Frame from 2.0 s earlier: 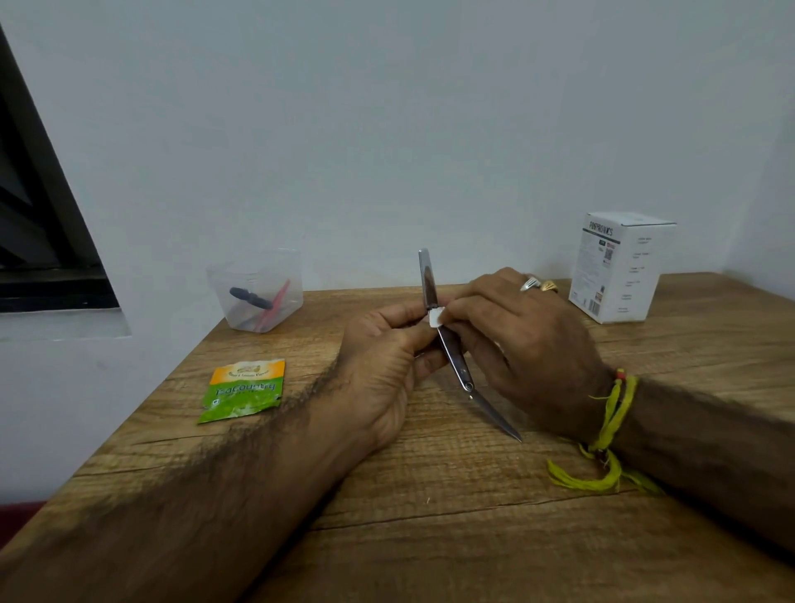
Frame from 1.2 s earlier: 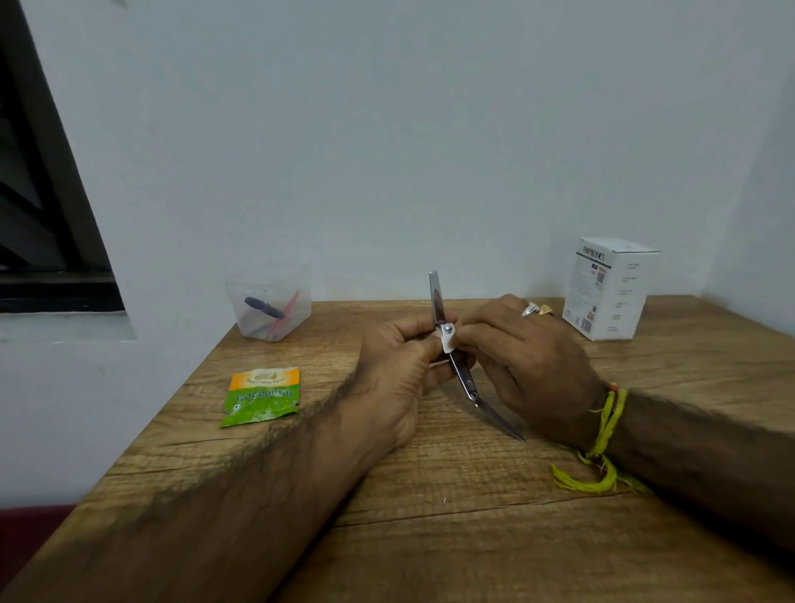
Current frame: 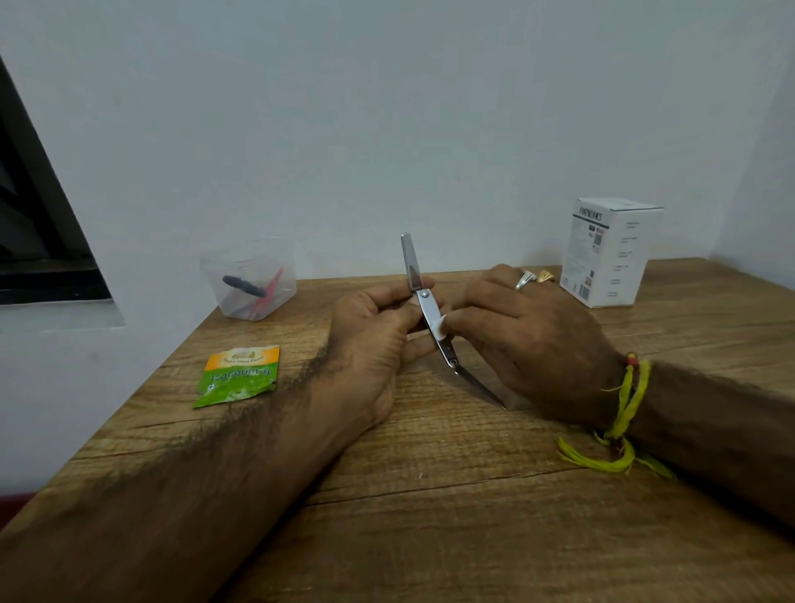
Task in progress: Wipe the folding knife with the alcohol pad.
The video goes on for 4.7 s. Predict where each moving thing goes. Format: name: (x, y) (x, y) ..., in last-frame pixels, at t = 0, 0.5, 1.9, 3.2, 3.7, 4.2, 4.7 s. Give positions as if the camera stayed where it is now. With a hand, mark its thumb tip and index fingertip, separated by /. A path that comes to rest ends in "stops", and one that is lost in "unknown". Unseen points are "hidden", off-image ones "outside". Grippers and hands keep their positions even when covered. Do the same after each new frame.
metal folding knife / nail clipper with yellow lever: (436, 327) (433, 325) (395, 304) (403, 303) stops
small white alcohol pad: (441, 327) (434, 342) (447, 314) (432, 351) (434, 358) (439, 368) (446, 375)
left hand: (428, 307)/(433, 291) (430, 304)/(431, 288) (373, 291)/(387, 269) (382, 290)/(397, 267) stops
right hand: (462, 319)/(450, 319) (455, 333)/(444, 332) (465, 318)/(457, 318) (456, 351)/(439, 351) (460, 359)/(441, 355) (463, 366)/(448, 371) (469, 374)/(451, 376)

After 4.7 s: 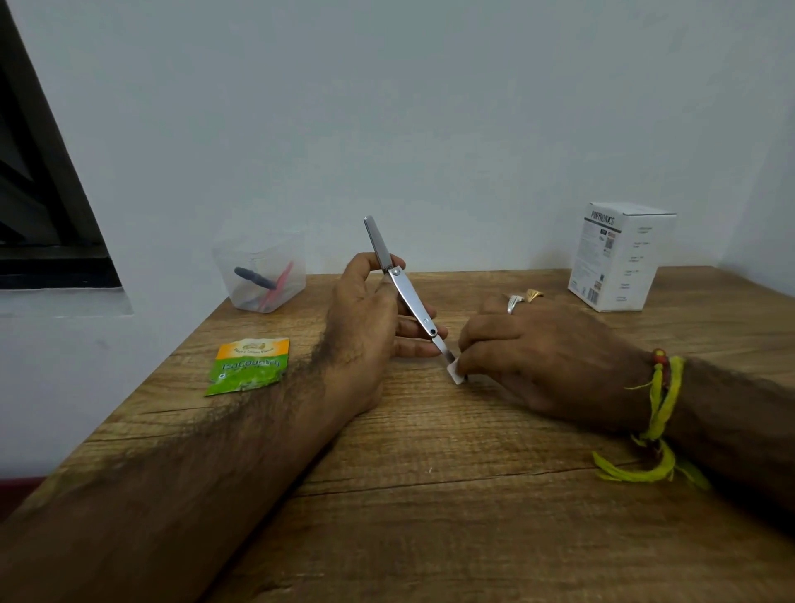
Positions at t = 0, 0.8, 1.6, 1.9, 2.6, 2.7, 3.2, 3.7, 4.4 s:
small white alcohol pad: (455, 372) (460, 378) (447, 355) (455, 370) (455, 314) (441, 327) (456, 313) (472, 297) (490, 279)
left hand: (389, 283)/(407, 262) (386, 280)/(404, 261) (392, 279)/(408, 262) (385, 282)/(404, 265) (380, 293)/(398, 279) (381, 297)/(399, 282) (407, 279)/(419, 279) (401, 264)/(396, 264) (408, 274)/(400, 272)
right hand: (478, 372)/(460, 374) (480, 378)/(461, 381) (467, 360)/(454, 361) (477, 367)/(458, 374) (458, 320)/(452, 318) (445, 333)/(439, 331) (461, 324)/(454, 320) (476, 305)/(460, 305) (493, 284)/(487, 281)

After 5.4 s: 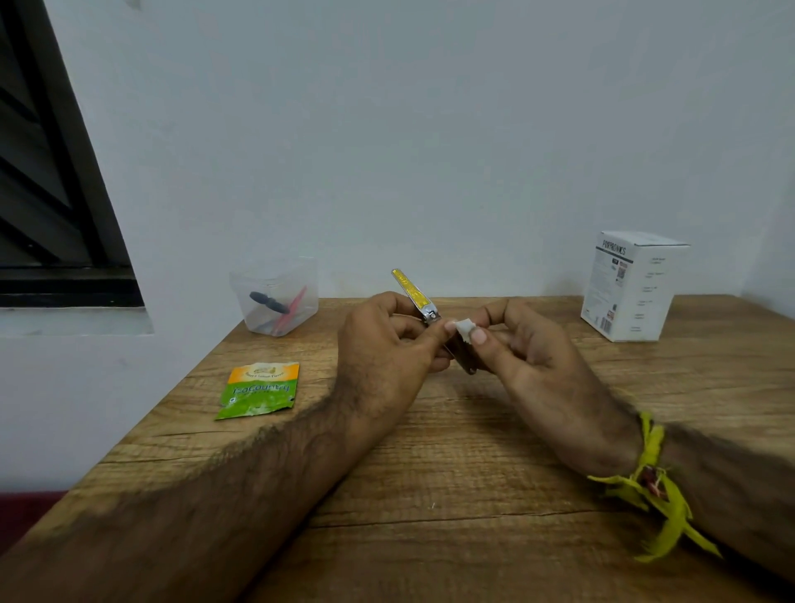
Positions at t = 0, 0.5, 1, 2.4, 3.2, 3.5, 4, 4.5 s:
metal folding knife / nail clipper with yellow lever: (443, 331) (448, 326) (456, 343) (440, 343) (468, 341) (466, 346) (450, 329) (445, 334)
small white alcohol pad: (466, 328) (500, 315) (490, 320) hidden (471, 361) (472, 358) (473, 354) (476, 363)
left hand: (452, 321)/(431, 319) (436, 308)/(426, 309) (446, 319)/(441, 322) (435, 310)/(430, 317) (449, 341)/(459, 320) (445, 346)/(459, 322) (445, 337)/(447, 306) (435, 340)/(439, 318)
right hand: (470, 329)/(459, 328) (499, 319)/(493, 317) (493, 326)/(491, 322) (456, 354)/(463, 372) (473, 346)/(468, 361) (480, 326)/(467, 355) (481, 344)/(466, 352) (468, 347)/(473, 360)

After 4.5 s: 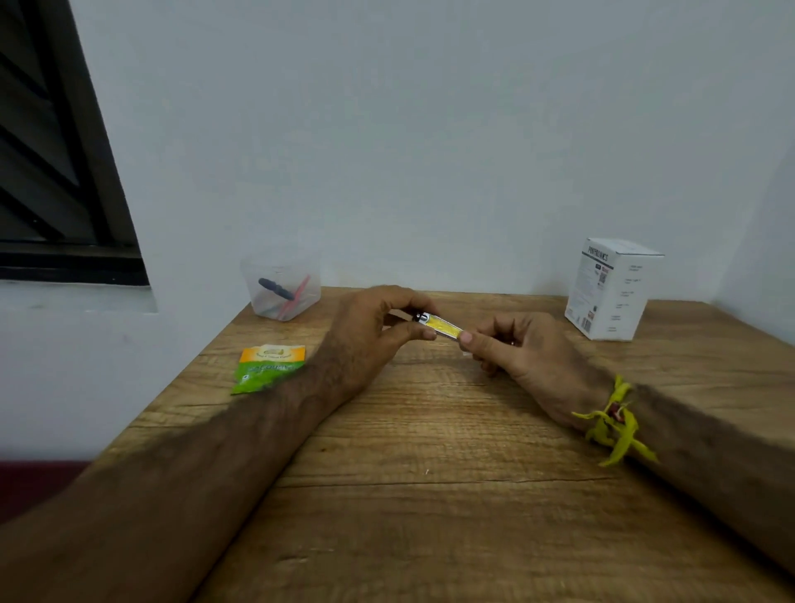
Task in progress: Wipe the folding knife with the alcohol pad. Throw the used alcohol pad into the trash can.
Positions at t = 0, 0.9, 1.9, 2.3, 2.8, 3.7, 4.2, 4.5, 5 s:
metal folding knife / nail clipper with yellow lever: (440, 326) (379, 284) (313, 285) (287, 286) (287, 286) (287, 286) hidden hidden hidden
small white alcohol pad: (467, 353) hidden hidden (384, 290) (382, 291) (371, 291) (379, 279) (372, 270) (345, 289)
green and orange sachet: (267, 368) (267, 368) (267, 368) (267, 368) (267, 368) (314, 350) (325, 323) (327, 322) (326, 311)
left hand: (431, 331)/(436, 311) (375, 285)/(373, 274) (274, 256)/(262, 242) (270, 230)/(264, 226) (301, 278)/(297, 275) (330, 325)/(332, 316) (319, 283)/(325, 290) (326, 289)/(326, 296) (322, 301)/(328, 298)
right hand: (461, 338)/(465, 350) (399, 283)/(395, 291) (388, 291)/(379, 287) (381, 288)/(389, 273) (382, 300)/(390, 289) (374, 300)/(378, 288) (380, 287)/(385, 281) (374, 275)/(379, 270) (352, 292)/(351, 290)

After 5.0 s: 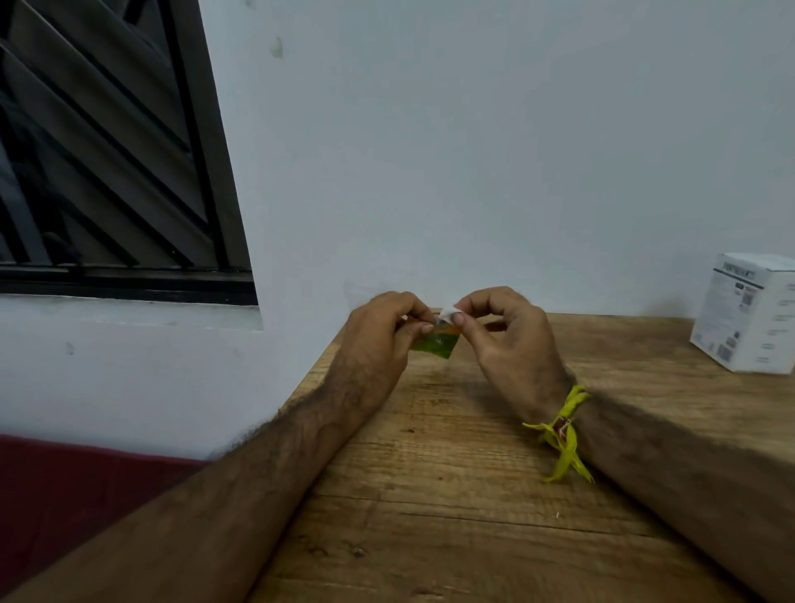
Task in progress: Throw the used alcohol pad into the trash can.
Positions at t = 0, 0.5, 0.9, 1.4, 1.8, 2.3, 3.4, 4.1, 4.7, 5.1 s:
green and orange sachet: (436, 336) (443, 347) (436, 341) (441, 329) (441, 326) (489, 353) hidden hidden hidden hidden
left hand: (425, 324)/(432, 322) (437, 338)/(442, 335) (421, 326)/(431, 324) (421, 312)/(428, 315) (427, 316)/(430, 289) (452, 331)/(432, 273) unknown
right hand: (456, 316)/(455, 315) (454, 321)/(454, 319) (446, 329)/(432, 320) (451, 325)/(452, 292) (458, 311)/(460, 320) (516, 324)/(523, 340) unknown

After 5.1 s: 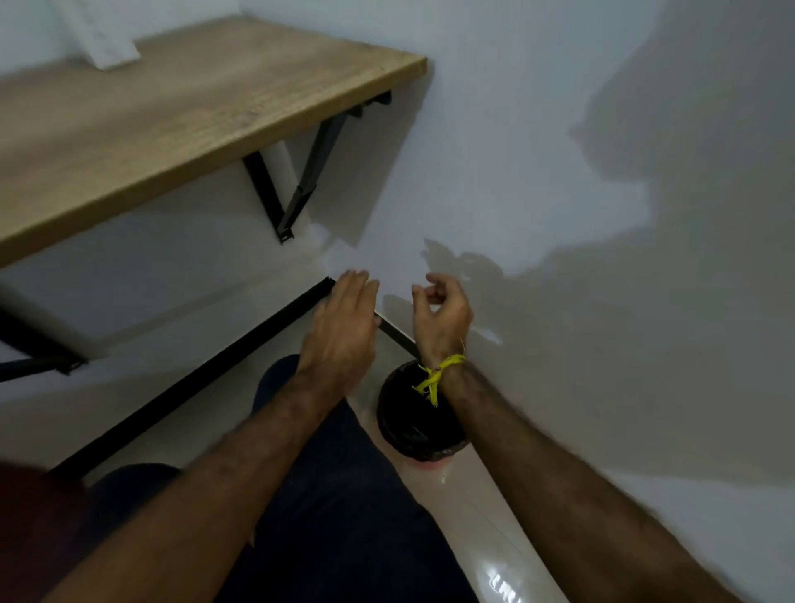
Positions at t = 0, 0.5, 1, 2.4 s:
left hand: (367, 315)/(366, 274) outside outside outside
right hand: (415, 282)/(423, 274) (98, 79)/(105, 65) (24, 70)/(84, 54) outside

